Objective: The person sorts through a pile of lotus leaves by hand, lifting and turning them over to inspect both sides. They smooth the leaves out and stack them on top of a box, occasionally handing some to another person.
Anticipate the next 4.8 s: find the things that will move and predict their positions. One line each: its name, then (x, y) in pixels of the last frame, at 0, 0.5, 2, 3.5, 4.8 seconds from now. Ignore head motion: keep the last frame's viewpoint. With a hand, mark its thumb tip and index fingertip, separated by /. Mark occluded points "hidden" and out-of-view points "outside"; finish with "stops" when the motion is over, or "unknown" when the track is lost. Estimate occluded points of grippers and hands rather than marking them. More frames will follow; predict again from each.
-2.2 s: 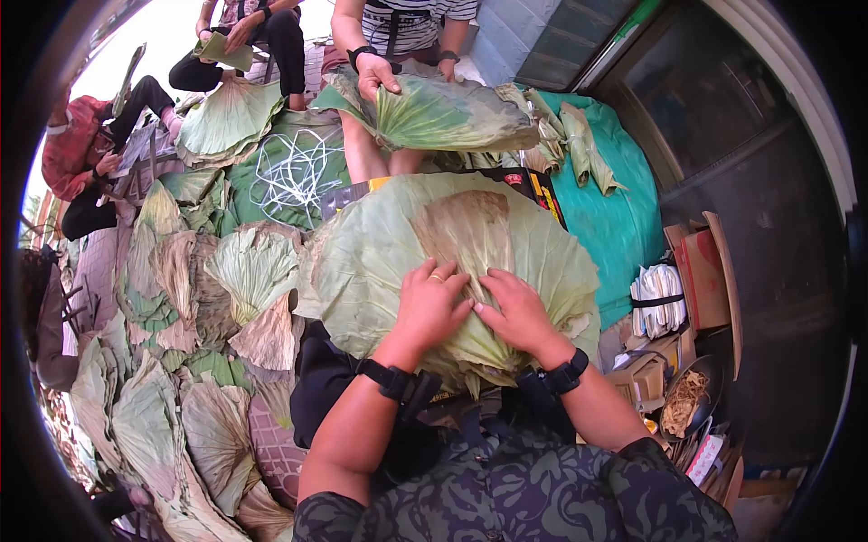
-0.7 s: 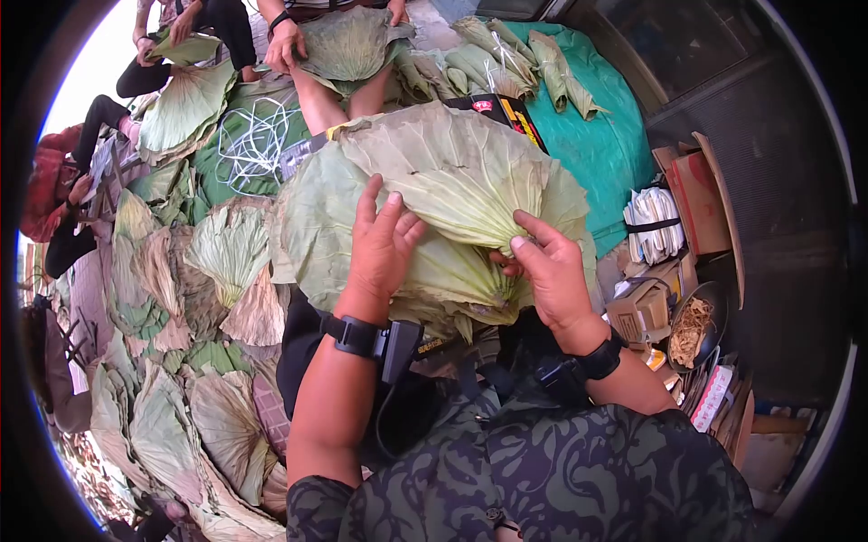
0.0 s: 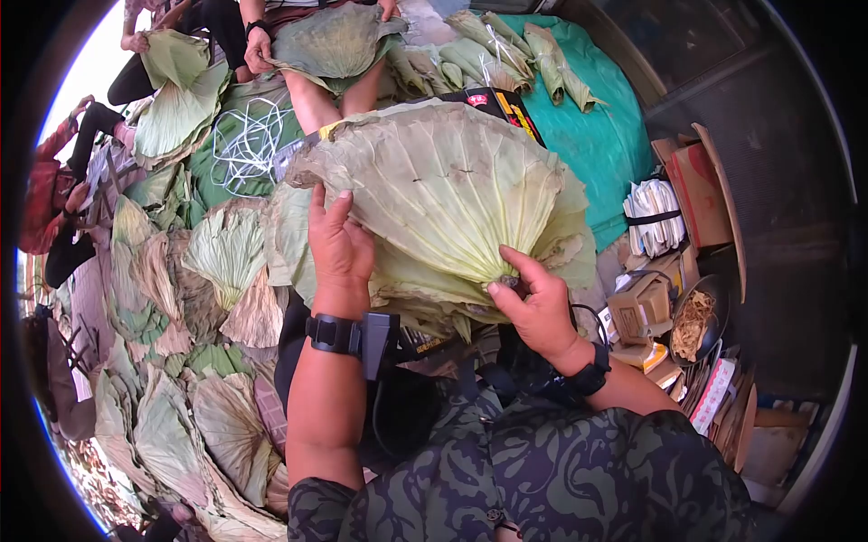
pale green lotus leaf with brown patch: (441, 187) (439, 199) (424, 188) (370, 215) hidden
tan dried lotus leaf: (330, 41) (330, 41) (330, 41) (455, 92) (421, 191)
left hand: (345, 189)/(329, 169) (318, 204)/(266, 205) (468, 258)/(459, 218) (425, 211)/(434, 188) (283, 213)/(260, 217)
right hand: (494, 287)/(502, 253) (486, 293)/(498, 257) (446, 198)/(432, 174) (525, 162)/(507, 150) (445, 269)/(439, 224)

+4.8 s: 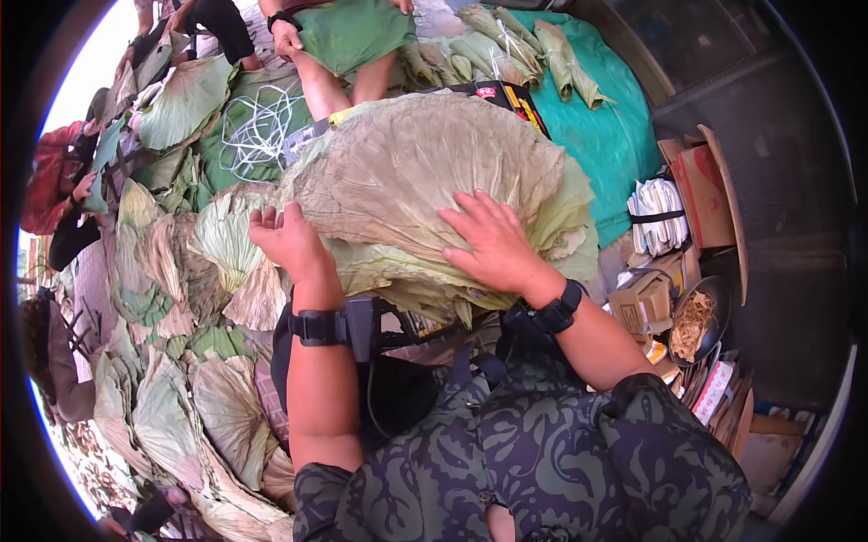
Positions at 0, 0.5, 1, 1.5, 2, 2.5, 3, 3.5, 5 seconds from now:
tan dried lotus leaf: (427, 179) (449, 183) (425, 177) (425, 177) (425, 177) (425, 177) (425, 177) hidden hidden
green lotus leaf with pale underside: (353, 33) (353, 33) (353, 33) (353, 33) outside outside (450, 161) (447, 171) (810, 356)
left hand: (292, 194)/(268, 199) (461, 234)/(441, 188) (463, 238)/(443, 192) (465, 240)/(446, 194) (462, 240)/(446, 195) (457, 230)/(438, 189) (395, 183)/(388, 175) (383, 198)/(365, 189) (767, 459)/(826, 360)
right hand: (449, 254)/(445, 210) (511, 215)/(517, 186) (488, 163)/(484, 136) (482, 208)/(478, 172) (374, 16)/outside (518, 8)/(504, 6) (517, 222)/(509, 220) (483, 253)/(484, 213) (574, 295)/(582, 259)

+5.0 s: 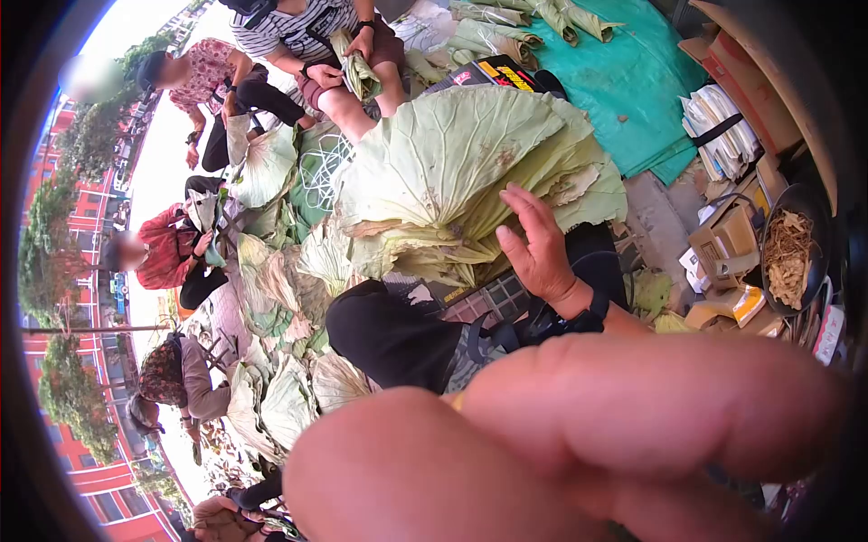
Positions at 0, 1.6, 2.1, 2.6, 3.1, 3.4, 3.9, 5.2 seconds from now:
left hand: (418, 472)/(311, 133) (409, 427)/(376, 294) (448, 294)/(444, 194) (453, 235)/(447, 178) (466, 263)/(448, 176) (465, 272)/(451, 173) (520, 218)/(540, 190) (699, 308)/(731, 267)
right hand: (503, 231)/(508, 194) (491, 242)/(494, 209) (489, 244)/(491, 211) stops

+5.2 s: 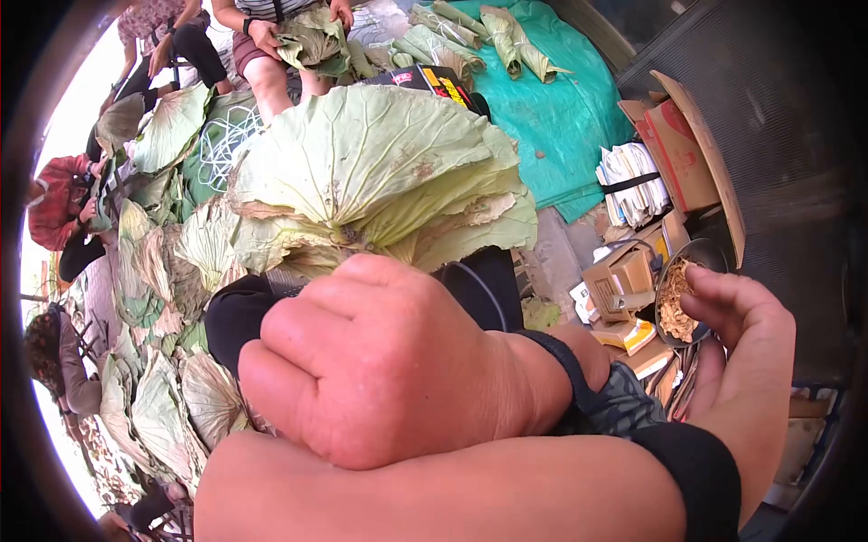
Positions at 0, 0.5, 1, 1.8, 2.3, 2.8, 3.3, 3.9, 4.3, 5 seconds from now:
torn wrinkled beige lotus leaf: hidden hidden hidden (228, 55) (228, 55) (228, 55) (228, 55) (228, 55) (297, 79) (321, 147)
left hand: (656, 330)/(680, 297) (574, 353)/(598, 315) (472, 199)/(495, 180) (357, 207)/(346, 172) (354, 216)/(345, 176) (350, 220)/(341, 180) (340, 211)/(329, 174) (341, 208)/(329, 177) (335, 206)/(326, 174) (258, 155)/(292, 141)
right hand: (298, 400)/(311, 380) (298, 385)/(312, 368) (331, 300)/(330, 296) (364, 188)/(365, 162) (357, 191)/(358, 168) (359, 197)/(358, 172) (274, 133)/(277, 108) unknown

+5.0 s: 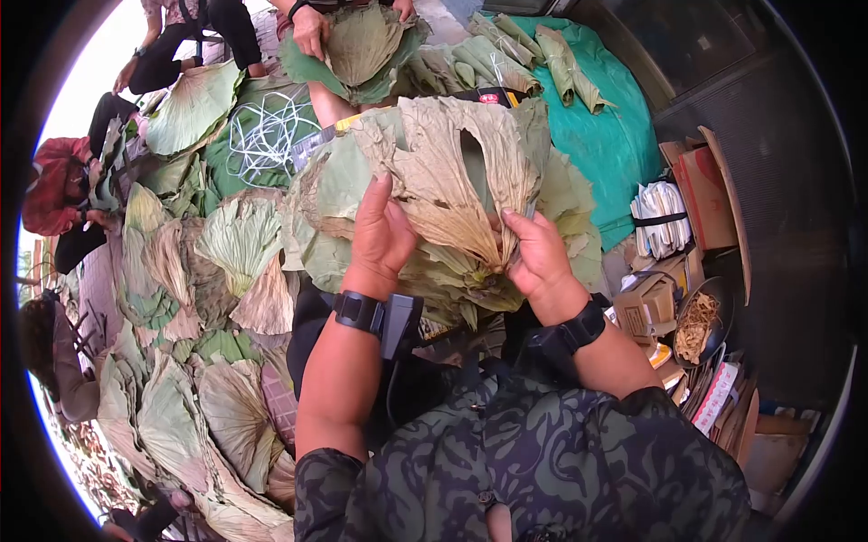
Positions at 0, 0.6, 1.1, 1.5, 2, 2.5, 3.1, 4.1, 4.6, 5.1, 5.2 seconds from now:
torn wrinkled beige lotus leaf: (448, 173) (445, 174) (445, 172) (442, 180) (438, 174) (445, 186) (439, 190) stops
brown dried lotus leaf with yellowish base: (361, 43) (361, 43) (361, 43) (361, 43) (361, 43) (361, 43) (361, 43) (361, 43) (361, 43) (400, 39) (412, 25)
left hand: (385, 173)/(404, 156) (382, 194)/(326, 176) (359, 192)/(329, 175) (382, 193)/(334, 184) (328, 201)/(288, 187) (463, 231)/(431, 183) (469, 229)/(437, 182) (467, 229)/(438, 184) (434, 198)/(390, 164) (427, 203)/(387, 181) (425, 204)/(386, 182)
right hand: (506, 209)/(496, 198) (530, 186)/(521, 158) (543, 196)/(537, 193) (484, 167)/(475, 134) (420, 229)/(409, 188) (479, 197)/(476, 157) (439, 161)/(425, 122) (509, 219)/(512, 188) (454, 112)/(470, 60) (419, 31)/(431, 34) (449, 5)/(459, 8)

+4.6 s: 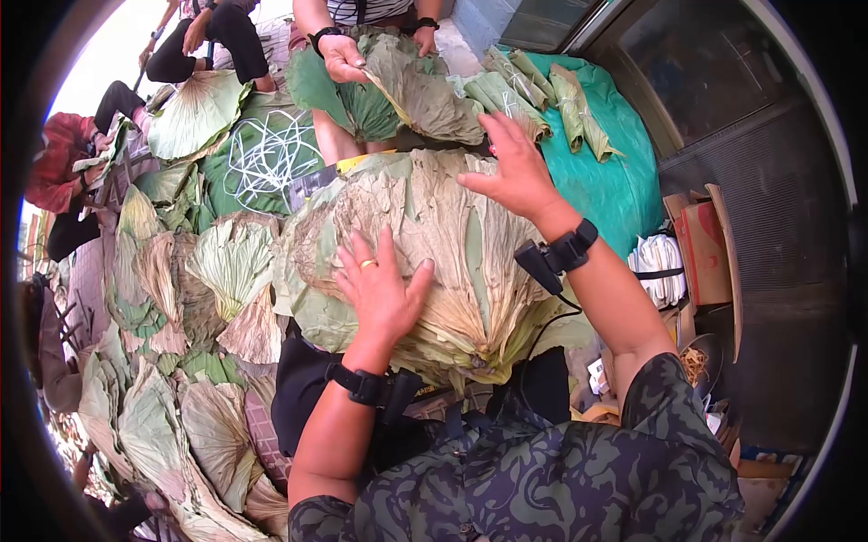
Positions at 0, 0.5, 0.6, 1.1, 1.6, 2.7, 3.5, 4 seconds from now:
brown dried lotus leaf with yellowish base: (426, 95) (404, 74) (417, 65) (428, 224) (456, 260) (454, 245) (418, 246) (415, 257)
left hand: (432, 266)/(389, 225) (425, 268)/(385, 238) (423, 269)/(384, 239) (375, 246)/(385, 221) (381, 270)/(380, 233) (452, 284)/(435, 242) (456, 290)/(437, 244) (384, 262)/(334, 246)
right hand: (463, 174)/(485, 116) (434, 78)/(446, 83) (471, 55)/(481, 60) (517, 301)/(510, 301) (529, 303)/(534, 310) (548, 226)/(565, 219) (475, 234)/(483, 196) unknown

